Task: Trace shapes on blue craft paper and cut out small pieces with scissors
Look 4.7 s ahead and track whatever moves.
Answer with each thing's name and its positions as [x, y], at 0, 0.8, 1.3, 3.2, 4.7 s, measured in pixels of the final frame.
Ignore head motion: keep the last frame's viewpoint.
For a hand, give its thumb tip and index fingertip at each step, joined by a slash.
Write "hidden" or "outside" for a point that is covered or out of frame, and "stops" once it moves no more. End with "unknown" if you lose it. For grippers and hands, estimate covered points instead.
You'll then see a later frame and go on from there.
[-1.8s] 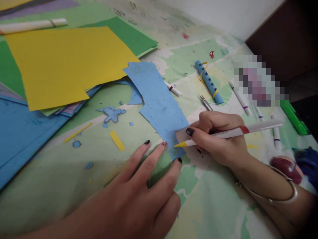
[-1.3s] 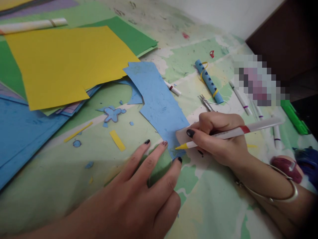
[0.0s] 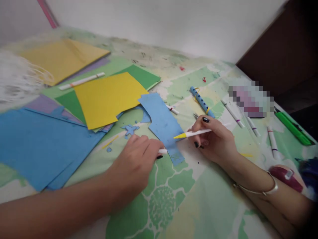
white marker with yellow tip: [200, 132] [211, 158] [220, 182] hidden hidden
notched blue paper strip: [162, 123] [162, 123] [162, 123] [162, 123] [163, 75]
gold-handled scissors: [197, 118] [197, 118] [197, 118] [209, 128] [264, 142]
bright yellow paper sheet: [108, 98] [108, 98] [108, 98] [108, 98] [75, 110]
dark green paper sheet: [142, 76] [142, 76] [142, 76] [142, 76] [67, 126]
left hand: [155, 150]/[160, 155] [159, 149]/[161, 153] [150, 149]/[156, 153] [37, 113]/[9, 117] [236, 52]/[230, 24]
right hand: [202, 120]/[198, 132] [192, 135]/[185, 140] [189, 142]/[190, 157] [206, 131]/[203, 129] [246, 136]/[221, 137]

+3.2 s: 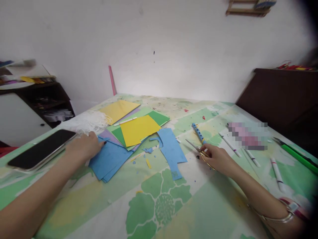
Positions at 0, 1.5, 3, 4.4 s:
notched blue paper strip: [171, 150] [165, 125] [164, 149] [165, 153]
gold-handled scissors: [201, 153] [210, 154] [205, 161] [206, 154]
small blue paper piece with yellow tracing: hidden [190, 113] [178, 130] [172, 121]
bright yellow paper sheet: [139, 129] [133, 137] [130, 157] [131, 145]
dark green paper sheet: [159, 118] [120, 145] [124, 167] [166, 141]
left hand: [108, 138]/[99, 140] [182, 121]/[181, 113] [185, 145]/[183, 136] [170, 120]/[170, 124]
right hand: [202, 156]/[200, 154] [205, 152]/[202, 156] [194, 160]/[200, 165] [201, 147]/[195, 150]

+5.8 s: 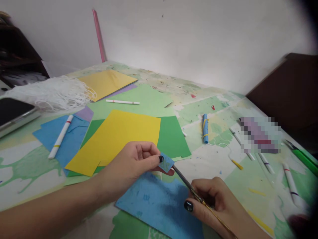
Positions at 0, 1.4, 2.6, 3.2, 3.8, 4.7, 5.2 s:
small blue paper piece with yellow tracing: [166, 163] [168, 171] [170, 169] [169, 169] [171, 165] [171, 174] [170, 174]
left hand: [168, 156]/[163, 163] [170, 168]/[165, 171] [176, 176]/[173, 180] [176, 175]/[170, 179] [169, 170]/[165, 172] [167, 180]/[165, 179] [168, 181]/[166, 180]
right hand: [183, 203]/[207, 212] [180, 212]/[204, 215] [180, 210]/[206, 213] [181, 206]/[208, 212] [186, 207]/[210, 210] [182, 208]/[208, 212] [181, 209]/[208, 212]

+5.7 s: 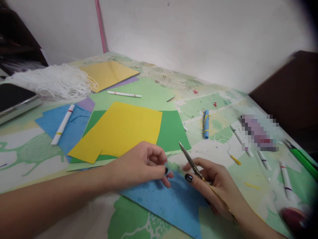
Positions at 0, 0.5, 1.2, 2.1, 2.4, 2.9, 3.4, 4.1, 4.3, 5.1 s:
gold-handled scissors: [202, 178] [202, 188] [200, 191] [196, 191] [196, 190] [195, 190] [197, 190] [202, 191] [202, 191] [199, 195]
small blue paper piece with yellow tracing: [168, 167] [176, 179] [167, 153] [170, 158] [169, 157] [169, 157] [169, 158] [168, 160] [168, 162] [162, 167]
left hand: [168, 176]/[165, 171] [174, 185]/[170, 181] [168, 151]/[160, 153] [172, 155]/[163, 158] [172, 156]/[162, 158] [172, 154]/[162, 158] [172, 156]/[163, 158] [172, 159]/[162, 159] [169, 161]/[161, 160] [159, 169]/[161, 165]
right hand: [184, 177]/[187, 174] [184, 185]/[185, 189] [182, 196]/[206, 202] [179, 188]/[200, 203] [179, 188]/[201, 202] [180, 187]/[200, 202] [180, 190]/[204, 203] [184, 191]/[209, 200] [186, 195]/[210, 202] [183, 199]/[208, 203]

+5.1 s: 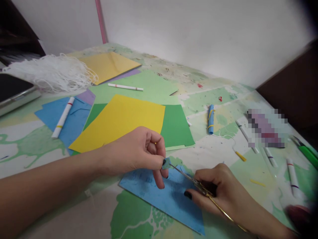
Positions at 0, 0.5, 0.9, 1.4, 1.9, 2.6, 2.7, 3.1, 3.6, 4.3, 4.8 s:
gold-handled scissors: [204, 191] [203, 191] [202, 191] [203, 191] [203, 190] [206, 191] [207, 192] [213, 196] [209, 192] [205, 191] [204, 190]
small blue paper piece with yellow tracing: [166, 163] [166, 164] [165, 164] [166, 164] [168, 162] [171, 160] [172, 160] [175, 159] [179, 152] [179, 154] [181, 156]
left hand: [163, 164]/[166, 160] [160, 167]/[163, 163] [160, 167]/[163, 163] [161, 166]/[163, 163] [166, 163]/[163, 158] [170, 159]/[165, 156] [170, 159]/[166, 156] [175, 158]/[172, 157] [178, 151]/[175, 156] [181, 153]/[174, 158] [183, 156]/[177, 161]
right hand: [187, 195]/[213, 199] [187, 196]/[213, 200] [186, 196]/[211, 201] [186, 195]/[211, 201] [186, 193]/[212, 199] [187, 197]/[212, 200] [188, 197]/[213, 200] [200, 218]/[215, 210] [192, 197]/[212, 204] [187, 201]/[208, 203] [184, 193]/[206, 204]

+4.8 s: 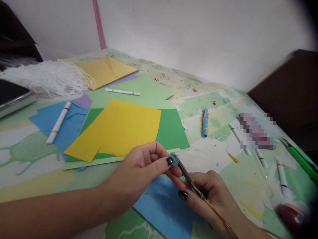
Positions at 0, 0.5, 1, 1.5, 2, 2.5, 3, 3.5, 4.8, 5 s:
gold-handled scissors: [197, 191] [198, 190] [200, 190] [201, 191] [201, 191] [199, 191] [200, 190] [203, 187] [200, 189] [200, 188]
small blue paper piece with yellow tracing: [174, 159] [173, 160] [172, 162] [171, 164] [170, 166] [170, 167] [170, 167] [168, 162] stops
left hand: [176, 159]/[170, 164] [176, 160]/[169, 164] [172, 161]/[166, 164] [171, 164]/[164, 164] [168, 168]/[163, 166] [168, 169]/[164, 165] [168, 170]/[165, 166] [168, 164]/[164, 161] [167, 165]/[167, 165] [167, 166]/[167, 164]
right hand: [178, 195]/[199, 205] [181, 191]/[200, 204] [187, 191]/[205, 201] [184, 188]/[205, 201] [184, 193]/[208, 200] [182, 197]/[205, 200] [183, 194]/[206, 200] [184, 187]/[207, 196] [181, 192]/[205, 197] [181, 192]/[205, 197]

